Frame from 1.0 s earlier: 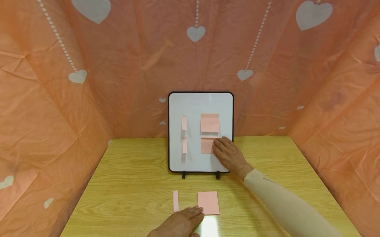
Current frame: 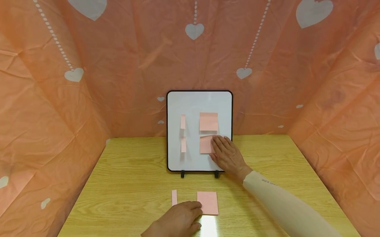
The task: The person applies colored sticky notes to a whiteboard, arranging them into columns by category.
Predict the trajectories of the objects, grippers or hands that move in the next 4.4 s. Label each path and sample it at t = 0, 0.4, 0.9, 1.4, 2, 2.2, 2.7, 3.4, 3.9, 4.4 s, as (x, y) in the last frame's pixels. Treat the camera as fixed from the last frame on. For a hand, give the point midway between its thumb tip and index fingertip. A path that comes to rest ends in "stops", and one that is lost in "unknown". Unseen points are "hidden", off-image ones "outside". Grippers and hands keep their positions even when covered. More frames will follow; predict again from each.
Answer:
left hand: (199, 221) (203, 185) (206, 151) (200, 149) (199, 149) unknown

